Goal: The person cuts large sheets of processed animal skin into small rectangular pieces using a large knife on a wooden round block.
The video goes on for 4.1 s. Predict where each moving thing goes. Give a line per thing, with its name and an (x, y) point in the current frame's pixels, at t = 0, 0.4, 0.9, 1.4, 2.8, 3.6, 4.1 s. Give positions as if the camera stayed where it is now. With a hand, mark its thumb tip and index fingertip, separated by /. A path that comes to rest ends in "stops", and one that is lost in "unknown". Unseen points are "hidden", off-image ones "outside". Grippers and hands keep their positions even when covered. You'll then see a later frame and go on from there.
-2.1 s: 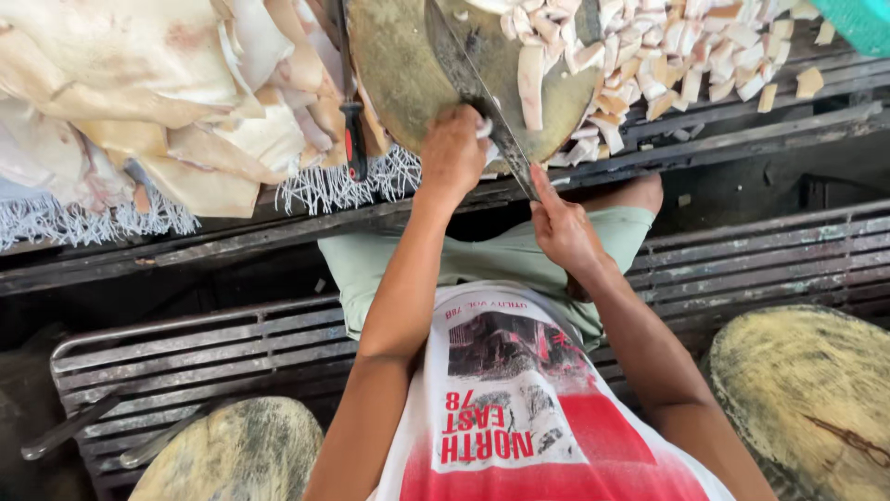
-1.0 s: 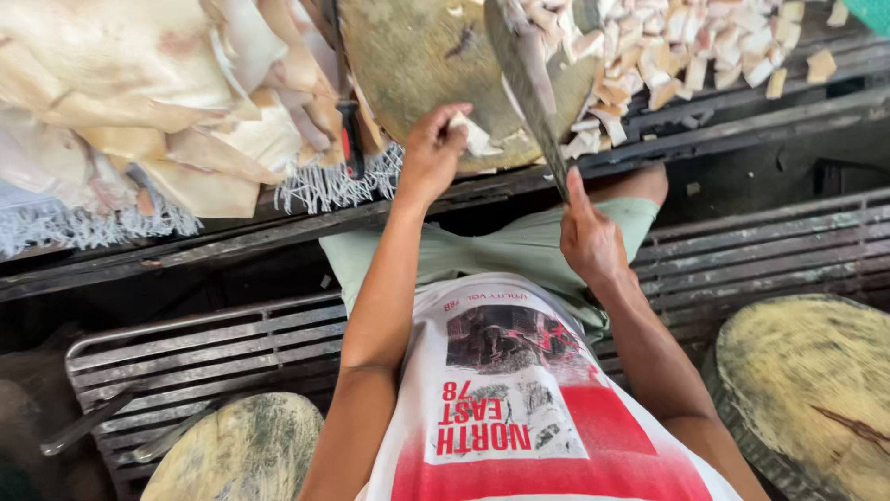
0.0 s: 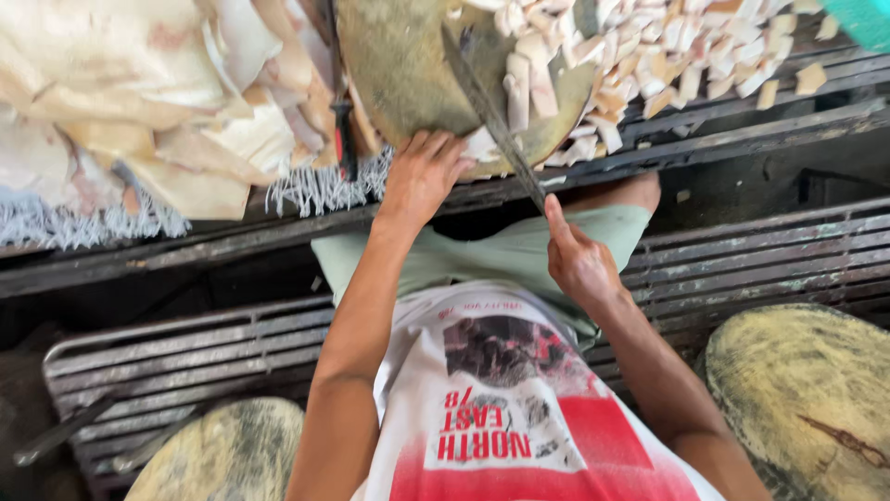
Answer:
large machete-style knife: (506, 145) (643, 117) (535, 108) (498, 74) (442, 115) (523, 67) (515, 84)
short pale strip of skin: (478, 143) (474, 142) (474, 107) (474, 107) (474, 107) hidden hidden
pinkish strip of skin: (516, 93) (516, 93) hidden hidden outside (486, 92) (477, 96)
left hand: (469, 165)/(461, 148) (467, 166)/(455, 155) (491, 165)/(470, 152) (449, 122)/(432, 114) outside (463, 115)/(462, 86) (465, 120)/(458, 103)
right hand: (558, 230)/(560, 211) (597, 237)/(621, 207) (568, 219)/(576, 175) (524, 159)/(536, 109) (513, 195)/(504, 150) (568, 178)/(577, 127) (561, 188)/(564, 141)

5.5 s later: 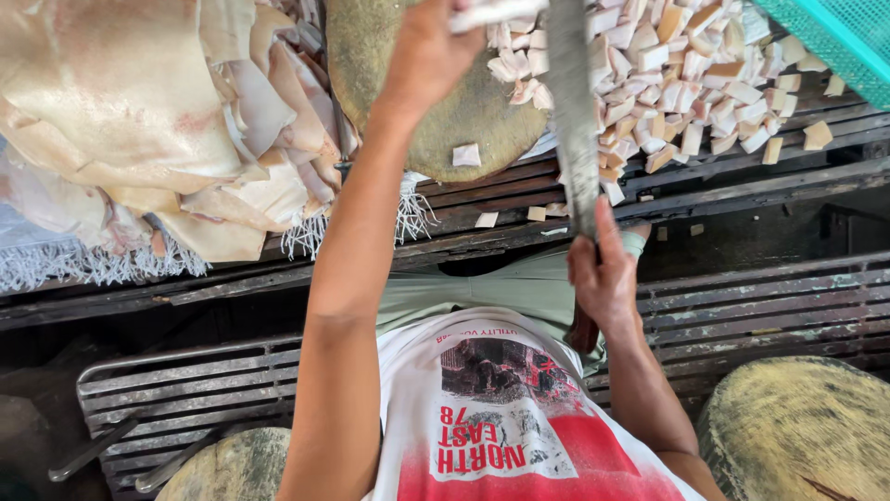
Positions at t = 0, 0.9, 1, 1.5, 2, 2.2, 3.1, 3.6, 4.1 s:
large machete-style knife: (576, 139) (562, 119) (618, 106) (574, 115) (505, 135) (657, 121) (502, 165) (617, 98) (618, 118)
long pinkish strip of skin: (496, 13) (455, 174) (451, 173) (433, 187) (431, 195) (429, 191) (479, 143) hidden hidden
left hand: (484, 30)/(479, 10) (442, 182)/(454, 162) (434, 183)/(449, 166) (431, 181)/(446, 166) (435, 180)/(447, 168) (438, 177)/(448, 167) (377, 77)/(356, 71) outside outside
right hand: (582, 242)/(602, 199) (578, 224)/(600, 183) (600, 228)/(633, 195) (591, 234)/(612, 192) (561, 242)/(561, 198) (603, 255)/(627, 226) (564, 246)/(553, 207) (607, 186)/(634, 146) (610, 221)/(640, 177)

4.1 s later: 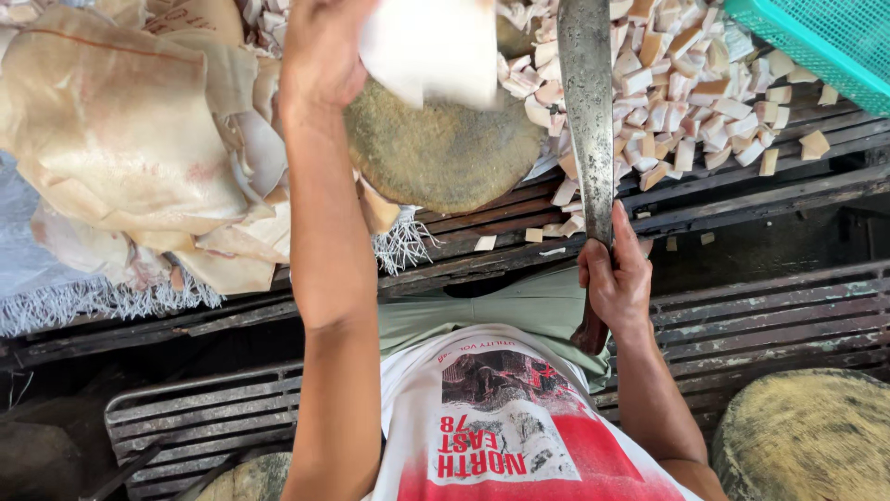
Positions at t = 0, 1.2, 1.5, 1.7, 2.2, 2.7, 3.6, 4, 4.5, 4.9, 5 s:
large machete-style knife: (592, 146) (542, 155) (484, 169) (483, 165) (480, 179) (483, 156) (532, 156) (493, 178) (535, 146) (602, 80) (522, 122)
honing steel with red and black handle: (336, 168) (336, 168) (336, 168) (336, 168) (336, 168) (336, 168) (336, 168) (334, 166) (324, 184) (489, 218) (467, 185)
white rectangular sheet of skin: (431, 45) (450, 156) (459, 153) (452, 156) (459, 174) (459, 165) (449, 171) (388, 190) stops
left hand: outside (444, 146)/(442, 113) (415, 162)/(394, 139) (409, 164)/(394, 140) (413, 164)/(402, 138) (426, 195)/(431, 182) (419, 151)/(401, 133) (358, 216)/(331, 198) (327, 267)/(325, 268) (406, 334)/(403, 324) (398, 303)/(391, 297)
right hand: (593, 243)/(618, 200) (565, 260)/(579, 222) (534, 258)/(530, 217) (542, 259)/(543, 210) (544, 262)/(536, 218) (518, 222)/(517, 173) (556, 254)/(562, 214) (518, 286)/(504, 266) (525, 271)/(519, 260) (519, 214)/(520, 199) (494, 277)/(497, 260)

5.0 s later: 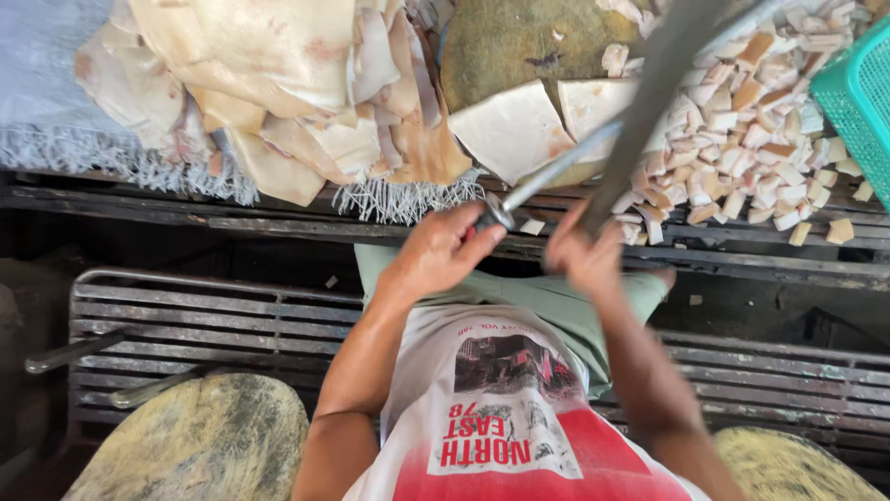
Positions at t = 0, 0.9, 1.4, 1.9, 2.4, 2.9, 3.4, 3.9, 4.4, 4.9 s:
large machete-style knife: (647, 111) (452, 195) (514, 173) (619, 160) (680, 179) (563, 158) (530, 171) (728, 191) (564, 163) (522, 188)
honing steel with red and black handle: (577, 153) (560, 161) (583, 166) (558, 195) (559, 201) (639, 129) (588, 137) (606, 162) (625, 117) (593, 106)
left hand: (492, 234)/(483, 229) (475, 256)/(476, 250) (501, 262)/(503, 257) (489, 272)/(487, 274) (477, 283)/(477, 280) (520, 216)/(512, 207) (496, 221)/(491, 222) (495, 254)/(495, 248) (506, 209)/(498, 208) (500, 204)/(492, 210)
right hand: (563, 249)/(571, 234) (581, 233)/(594, 216) (610, 241)/(626, 234) (645, 244)/(659, 242) (661, 234)/(669, 231) (572, 296)/(578, 288) (553, 293)/(561, 287) (710, 242)/(717, 238) (573, 286)/(580, 276) (551, 278)/(561, 268)

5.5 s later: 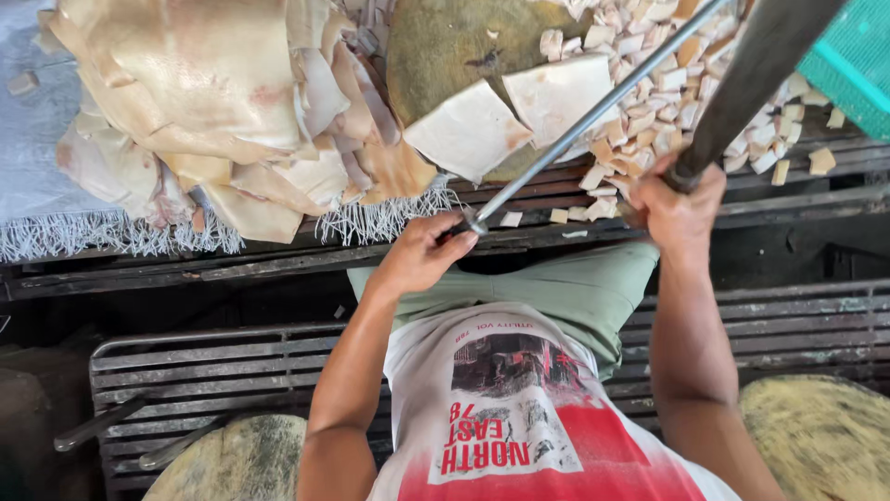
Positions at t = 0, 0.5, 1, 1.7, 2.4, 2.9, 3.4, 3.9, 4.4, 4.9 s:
large machete-style knife: (744, 84) (477, 184) (530, 138) (576, 138) (507, 139) (517, 112) (507, 132) (569, 110) (521, 164) (743, 118)
honing steel with red and black handle: (567, 139) (385, 112) (371, 122) stops
white rectangular sheet of skin: (467, 131) (467, 131) (467, 131) (503, 126) (478, 143) (480, 138) (483, 137) (485, 143) (491, 165) (479, 150)
left hand: (471, 240)/(470, 238) (379, 198)/(374, 195) (427, 157)/(391, 127) (485, 122)/(477, 114) (474, 154)/(457, 151) (477, 151)/(454, 143) (481, 156)/(466, 142) (478, 157)/(462, 148) (476, 166)/(470, 149) (474, 161)/(463, 153)
right hand: (644, 181)/(649, 178) (529, 276)/(532, 263) (544, 218)/(542, 212) (578, 208)/(599, 168) (545, 228)/(545, 185) (559, 217)/(567, 174) (551, 236)/(550, 195) (596, 220)/(616, 178) (561, 253)/(561, 213) (659, 223)/(703, 194)

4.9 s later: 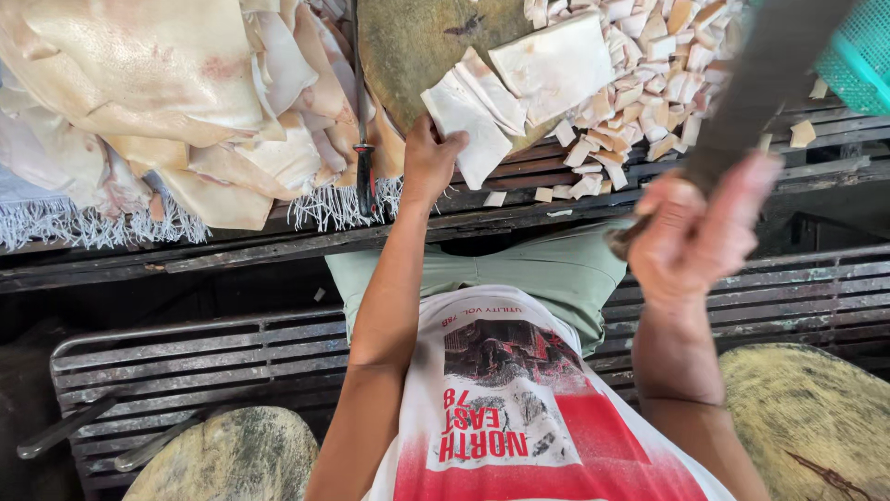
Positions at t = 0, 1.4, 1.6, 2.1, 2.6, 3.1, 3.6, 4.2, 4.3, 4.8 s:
large machete-style knife: (758, 84) (532, 65) (766, 122) (510, 134) (736, 84) (512, 88) (545, 95) (640, 85) (613, 82) (642, 86)
white rectangular sheet of skin: (470, 122) (483, 109) (483, 109) (483, 119) (480, 110) hidden hidden hidden hidden hidden
white squarish half sheet of skin: (553, 67) (553, 67) (553, 67) (553, 67) (553, 67) (553, 67) (589, 42) stops
long white strip of skin: hidden hidden hidden hidden (469, 125) (491, 145) (464, 128) (473, 128) stops
bunch of pale skin strips: (494, 90) (494, 90) (494, 90) (494, 90) (494, 90) (518, 79) (514, 59) (535, 52) stops
left hand: (464, 134)/(451, 126) (451, 116)/(415, 97) (447, 114)/(412, 96) (459, 108)/(445, 94) (448, 103)/(427, 87) (488, 107)/(475, 77) (446, 142)/(430, 116) (443, 162)/(432, 123) (444, 161)/(433, 126) (450, 155)/(440, 127)
right hand: (663, 197)/(714, 167) (578, 182)/(592, 140) (587, 189)/(595, 156) (540, 200)/(540, 158) (612, 187)/(647, 163) (558, 191)/(558, 142) (563, 182)/(575, 136) (601, 196)/(635, 162) (583, 198)/(605, 164) (625, 194)/(665, 151)

